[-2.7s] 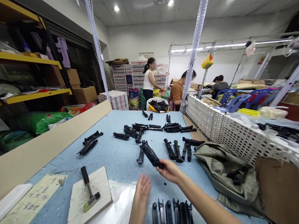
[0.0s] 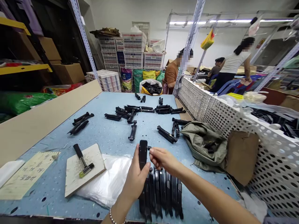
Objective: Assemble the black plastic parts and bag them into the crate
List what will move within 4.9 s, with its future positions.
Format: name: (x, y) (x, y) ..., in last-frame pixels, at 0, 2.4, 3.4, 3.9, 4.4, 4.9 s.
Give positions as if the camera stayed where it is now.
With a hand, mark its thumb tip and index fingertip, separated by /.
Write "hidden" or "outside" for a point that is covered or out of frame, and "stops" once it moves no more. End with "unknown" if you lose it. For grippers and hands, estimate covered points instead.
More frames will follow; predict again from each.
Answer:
black plastic part: (143, 156) (143, 158) (153, 154) (177, 156) (178, 154) (153, 170)
left hand: (148, 162)/(138, 146) (134, 135)/(153, 141) (139, 157)/(161, 157) (154, 155)/(154, 151) (162, 166)/(160, 157) (157, 171)/(159, 167)
right hand: (151, 148)/(152, 158) (150, 170)/(151, 181) (161, 148)/(161, 159) (157, 158)/(158, 162) (175, 148)/(174, 136) (166, 154)/(161, 147)

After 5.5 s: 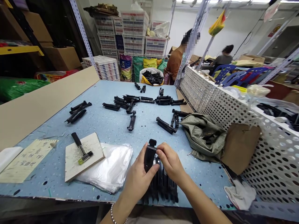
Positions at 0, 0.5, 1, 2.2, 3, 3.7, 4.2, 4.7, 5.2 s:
black plastic part: (150, 156) (134, 170) (133, 173) (140, 169) (124, 155) (120, 175) outside hidden hidden
black plastic part: (145, 181) (145, 181) (145, 181) (145, 181) (145, 181) (145, 181) (145, 181) (135, 165) (116, 161)
clear plastic bag: hidden hidden hidden (115, 168) (112, 169) (112, 169) outside hidden hidden
clear plastic bag: hidden hidden hidden hidden hidden hidden hidden (111, 167) (111, 173)
left hand: (155, 164)/(146, 145) (130, 177)/(142, 171) (124, 189)/(139, 179) (119, 167)/(115, 171) (102, 171)/(114, 165) (108, 184)/(117, 164) outside (113, 179)/(115, 181) (116, 162)/(115, 165)
right hand: (158, 152)/(156, 155) (167, 129)/(165, 126) (161, 175)/(156, 164) (142, 182)/(139, 172) (126, 168)/(125, 164) (130, 173)/(124, 183) (136, 180)/(126, 177) (146, 164)/(140, 158) (124, 167)/(122, 165)

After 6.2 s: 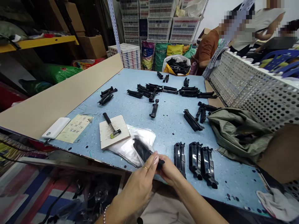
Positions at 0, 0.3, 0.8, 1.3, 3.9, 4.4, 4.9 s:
black plastic part: (146, 152) (109, 197) hidden hidden hidden hidden hidden
black plastic part: (180, 158) (180, 158) (169, 145) (161, 140) hidden hidden hidden
clear plastic bag: (143, 149) (111, 177) hidden hidden hidden hidden hidden
clear plastic bag: hidden hidden (137, 144) (141, 149) hidden hidden hidden
clear plastic bag: hidden hidden hidden hidden (137, 148) (152, 157) (147, 139)
left hand: (145, 174)/(154, 153) (119, 198)/(122, 194) (138, 165)/(136, 170) (144, 142)/(142, 146) unknown
right hand: (149, 160)/(147, 164) (169, 162)/(159, 155) (175, 150)/(170, 145) (163, 149)/(158, 151) (159, 179)/(161, 181) (136, 141)/(140, 141) (152, 127)/(150, 124)

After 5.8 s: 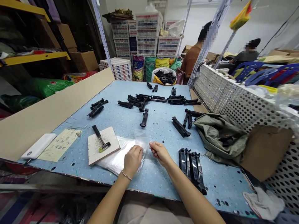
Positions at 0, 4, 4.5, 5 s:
black plastic part: (198, 172) (194, 178) (172, 155) (150, 154)
clear plastic bag: hidden (126, 158) (126, 158) (130, 163)
right hand: (150, 142)/(152, 148) (200, 165)/(191, 164) (174, 160)/(170, 159) (151, 159)/(149, 164)

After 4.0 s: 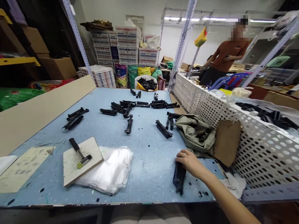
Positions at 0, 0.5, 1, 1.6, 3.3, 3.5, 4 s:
black plastic part: (179, 174) (158, 156) (136, 159) (123, 154) outside hidden hidden
clear plastic bag: (110, 169) (110, 169) (114, 172) (111, 174) (91, 204) hidden hidden
clear plastic bag: hidden hidden hidden hidden (147, 168) (151, 168) (113, 162)
right hand: (182, 161)/(176, 162) (159, 160)/(156, 161) (136, 164)/(135, 170) (124, 160)/(124, 164) (135, 175)/(135, 164) (139, 168)/(137, 169) (104, 165)/(103, 163)

